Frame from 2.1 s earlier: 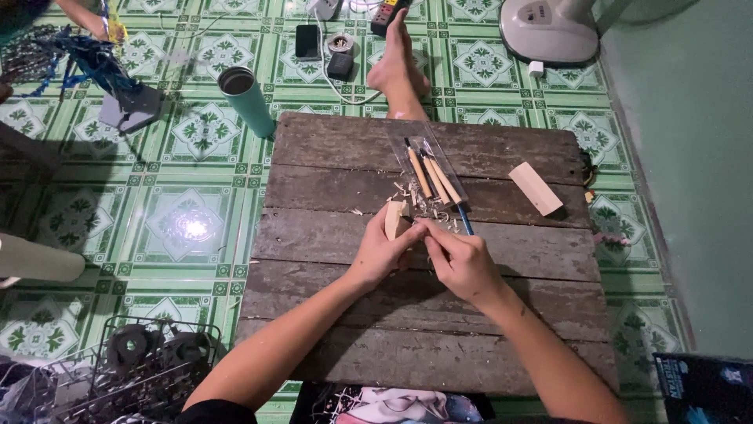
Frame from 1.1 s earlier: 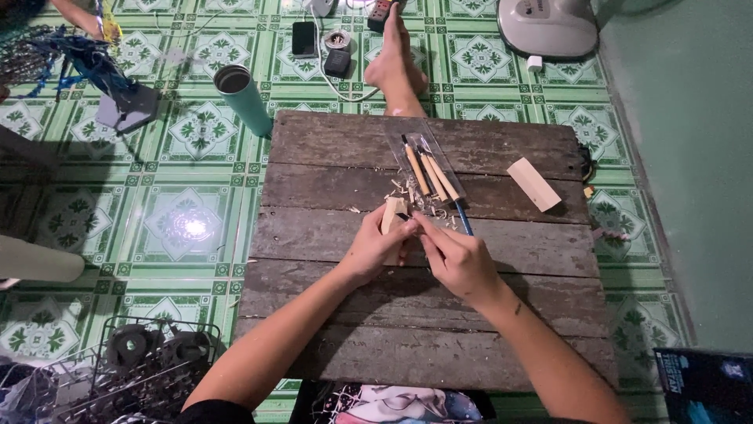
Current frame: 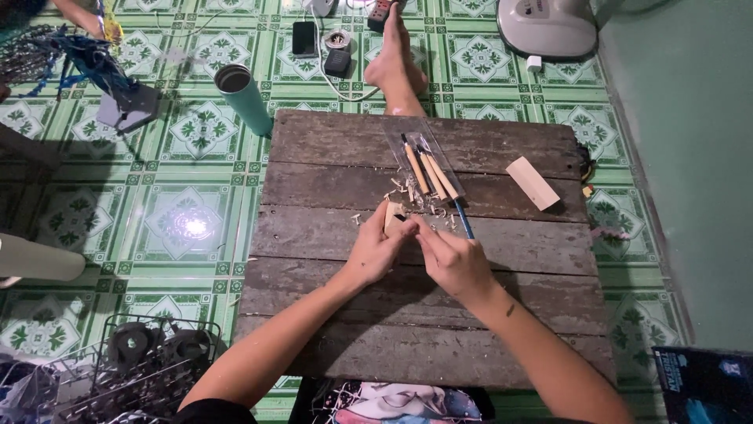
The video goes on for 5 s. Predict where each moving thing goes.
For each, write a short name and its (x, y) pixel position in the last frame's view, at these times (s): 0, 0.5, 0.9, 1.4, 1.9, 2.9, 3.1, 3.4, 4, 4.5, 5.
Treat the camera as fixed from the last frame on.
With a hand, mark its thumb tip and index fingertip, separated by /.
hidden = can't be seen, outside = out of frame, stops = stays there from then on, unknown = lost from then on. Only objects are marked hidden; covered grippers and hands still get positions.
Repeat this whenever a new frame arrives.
wood-handled carving knife: (415, 224) (422, 215) (420, 220) (417, 223) (421, 221) (418, 223) (419, 221) (420, 220) (430, 210) (420, 222) (416, 228)
left hand: (413, 220)/(402, 222) (422, 215)/(407, 228) (424, 224)/(410, 220) (418, 216)/(400, 215) (425, 218)/(404, 220) (418, 218)/(399, 221) (420, 217)/(399, 220) (422, 217)/(401, 222) (421, 215)/(403, 215) (420, 217)/(407, 216) (421, 233)/(410, 209)
right hand: (421, 238)/(413, 223) (424, 230)/(416, 207) (426, 233)/(412, 215) (424, 238)/(416, 220) (427, 234)/(418, 215) (424, 237)/(418, 220) (425, 236)/(416, 219) (424, 236)/(419, 217) (433, 224)/(424, 201) (421, 232)/(411, 214) (423, 239)/(414, 225)

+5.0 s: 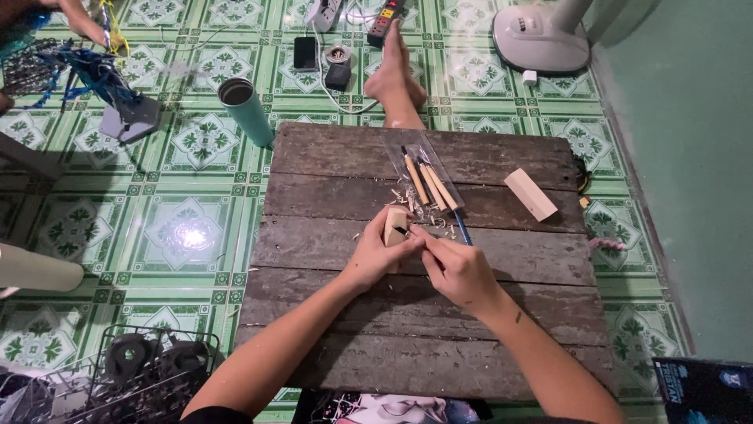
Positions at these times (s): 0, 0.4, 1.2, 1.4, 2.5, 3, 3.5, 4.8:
partly carved wooden block: (395, 227) (391, 237) (379, 235) (385, 233) (370, 235) (369, 228) (378, 220) (393, 222)
wood-handled carving knife: (416, 238) (422, 230) (428, 232) (430, 232) (435, 234) (431, 233) stops
left hand: (421, 244)/(411, 220) (405, 218)/(412, 213) (376, 205)/(402, 196) (380, 204)/(404, 191) (356, 231)/(386, 216) (356, 221)/(372, 197) (369, 218)/(373, 191) (405, 230)/(402, 198)

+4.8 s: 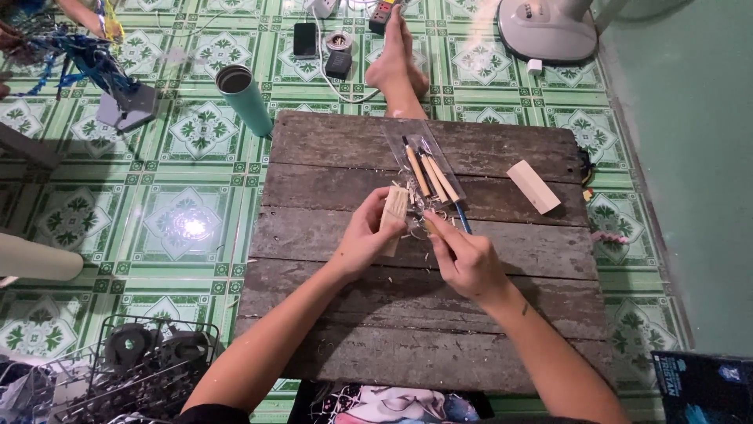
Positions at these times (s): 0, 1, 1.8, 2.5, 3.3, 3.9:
left hand: (407, 223)/(404, 190) (424, 242)/(410, 206) (429, 224)/(405, 227) (421, 230)/(400, 220) (423, 215)/(409, 226) (415, 223)/(404, 206)

